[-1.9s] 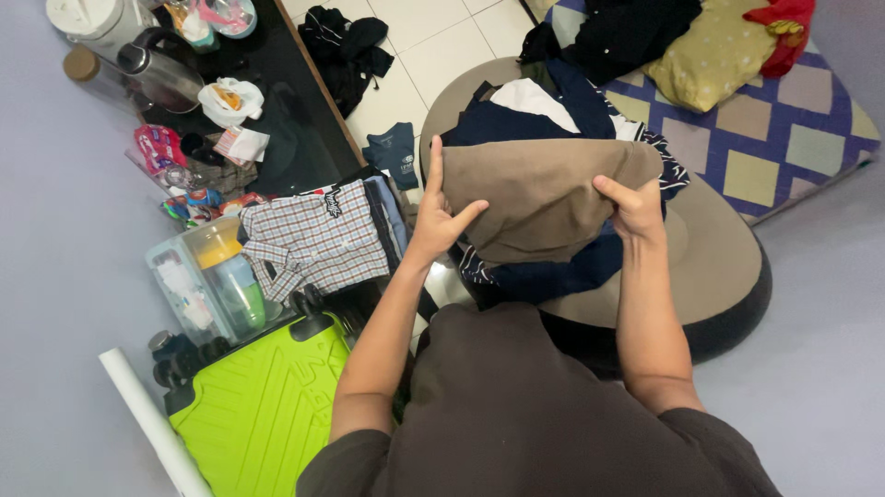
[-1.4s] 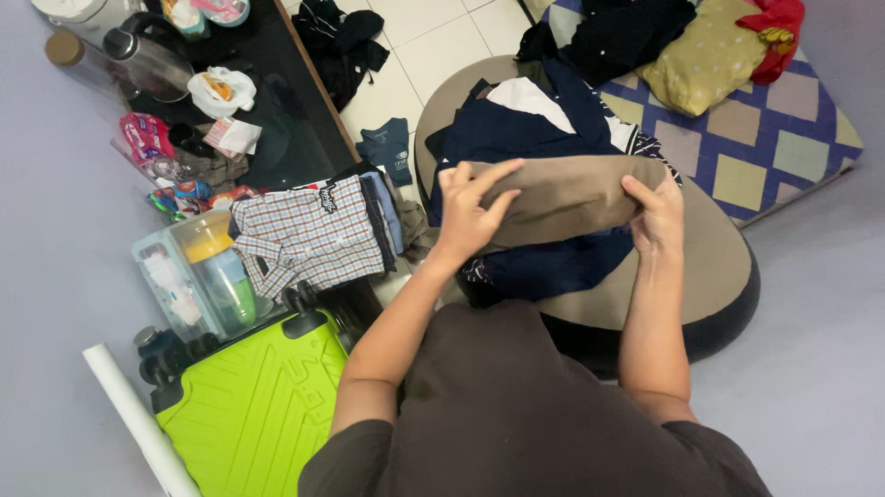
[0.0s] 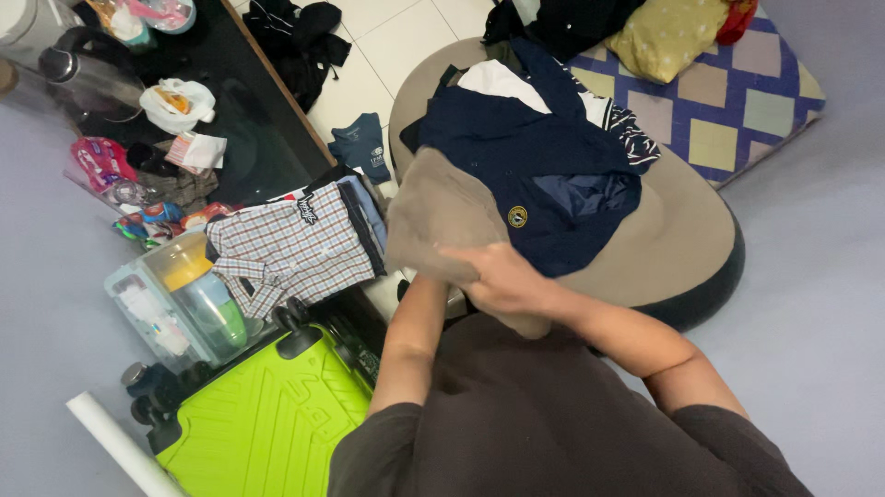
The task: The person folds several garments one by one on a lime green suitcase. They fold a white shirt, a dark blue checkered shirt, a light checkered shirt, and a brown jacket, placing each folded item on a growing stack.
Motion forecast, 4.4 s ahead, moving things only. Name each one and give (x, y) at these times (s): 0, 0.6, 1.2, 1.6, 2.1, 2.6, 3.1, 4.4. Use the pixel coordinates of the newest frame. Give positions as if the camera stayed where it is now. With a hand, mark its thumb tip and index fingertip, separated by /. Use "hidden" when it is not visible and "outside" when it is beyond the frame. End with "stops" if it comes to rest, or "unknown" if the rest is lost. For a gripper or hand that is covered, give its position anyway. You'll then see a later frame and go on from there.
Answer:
brown trousers: (442, 221) (441, 230) (487, 218) (465, 232) (440, 232) (393, 208) (396, 208) (350, 226)
left hand: (430, 182)/(451, 176) (411, 204)/(429, 188) (448, 222)/(461, 201) (432, 228)/(440, 203) (414, 254)/(413, 223) (382, 239)/(385, 211) (372, 233)/(377, 206) (376, 278)/(375, 271)
right hand: (465, 280)/(437, 248) (461, 310)/(460, 302) (473, 159)/(498, 150) (456, 234)/(446, 179) (422, 288)/(404, 239) (416, 288)/(390, 246) (469, 199)/(465, 202) (367, 193)/(354, 191)

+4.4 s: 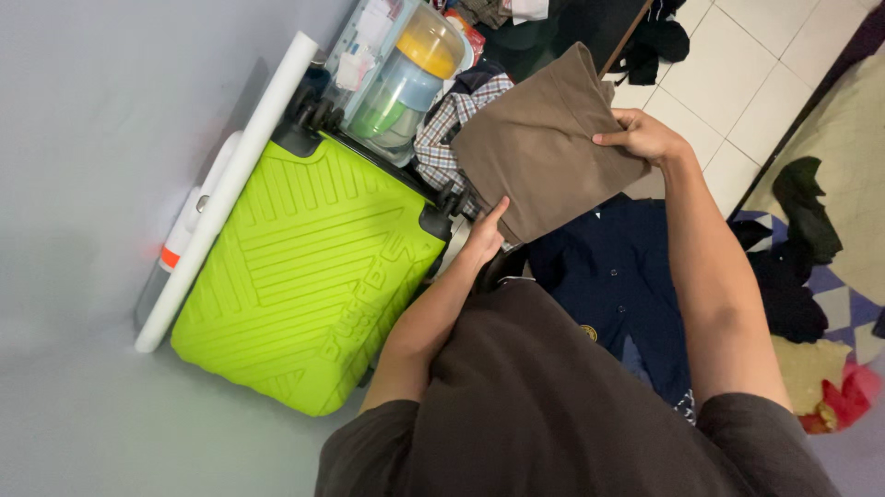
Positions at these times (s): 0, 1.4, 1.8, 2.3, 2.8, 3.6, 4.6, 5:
brown trousers: (546, 145) (506, 135) (501, 127) (505, 122) (511, 118) (577, 135) stops
navy jacket with yellow badge: (615, 283) (615, 283) (615, 283) (615, 283) (615, 283) (615, 283) (719, 290) (754, 286)
left hand: (505, 199)/(504, 191) (466, 183)/(478, 188) (467, 184)/(474, 190) (463, 182)/(475, 184) (508, 221)/(504, 241) (549, 222)/(551, 207) (570, 258)/(575, 259) (585, 275)/(590, 265)
right hand: (593, 139)/(583, 125) (544, 116)/(534, 87) (526, 109)/(534, 82) (520, 99)/(537, 83) (517, 108)/(549, 64) (627, 233)/(636, 226) (647, 344)/(644, 355) (661, 312)/(669, 321)

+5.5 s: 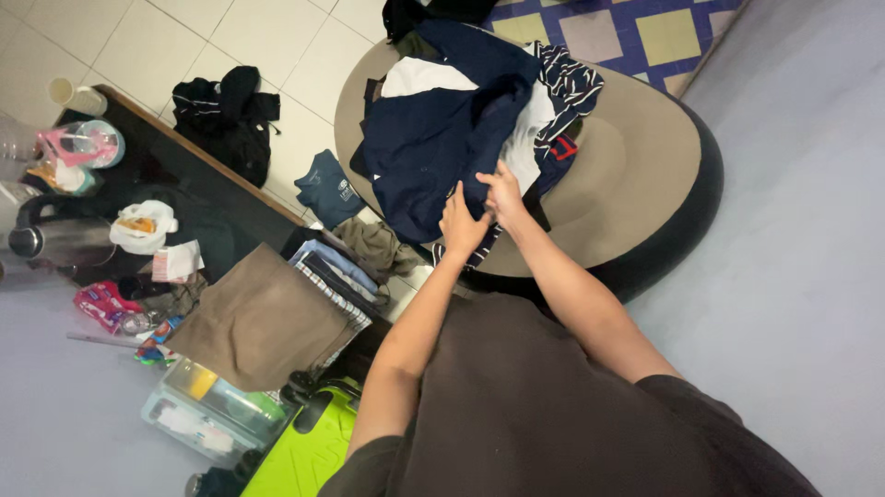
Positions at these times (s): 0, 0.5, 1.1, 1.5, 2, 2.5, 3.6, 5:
navy jacket with yellow badge: (442, 145) (450, 135) (422, 152) (433, 140) (438, 153) (460, 151) (469, 178) (469, 178)
white shirt with black striped trim: (528, 135) (528, 135) (503, 154) (507, 154) (517, 169) (595, 192) (584, 304) outside
left hand: (490, 215)/(456, 182) (466, 197)/(464, 180) (422, 213)/(419, 202) (421, 215)/(418, 202) (430, 206)/(427, 192) (472, 200)/(470, 184) (563, 232)/(563, 198) (258, 437)/(270, 388)
right hand: (480, 175)/(487, 158) (477, 172)/(479, 156) (520, 202)/(518, 201) (517, 196)/(518, 204) (545, 184)/(545, 173) (658, 195)/(650, 165) (607, 253)/(588, 200) (314, 292)/(312, 303)

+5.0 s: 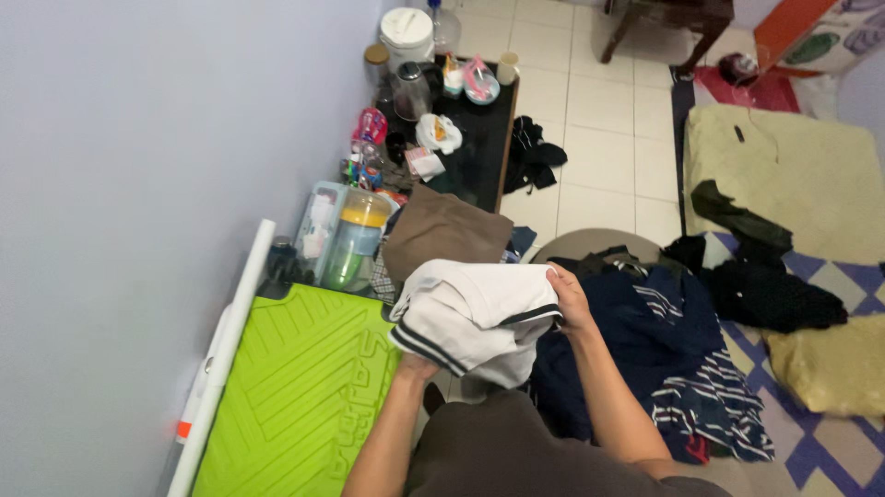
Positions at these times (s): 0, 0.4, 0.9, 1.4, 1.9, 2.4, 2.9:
white shirt with black striped trim: (473, 315) (411, 327) (373, 320) (358, 350) (290, 372) (277, 384) (263, 435)
left hand: (432, 304)/(457, 289) (361, 324)/(385, 301) (311, 369)/(316, 336) (342, 465)/(322, 451) (274, 424)/(268, 413) (231, 417)/(208, 402) (187, 453)/(189, 451)
right hand: (548, 271)/(536, 275) (487, 250)/(467, 255) (397, 206)/(381, 217) (317, 271)/(310, 290) (197, 332)/(202, 348) (191, 337)/(187, 355) (266, 351)/(252, 367)

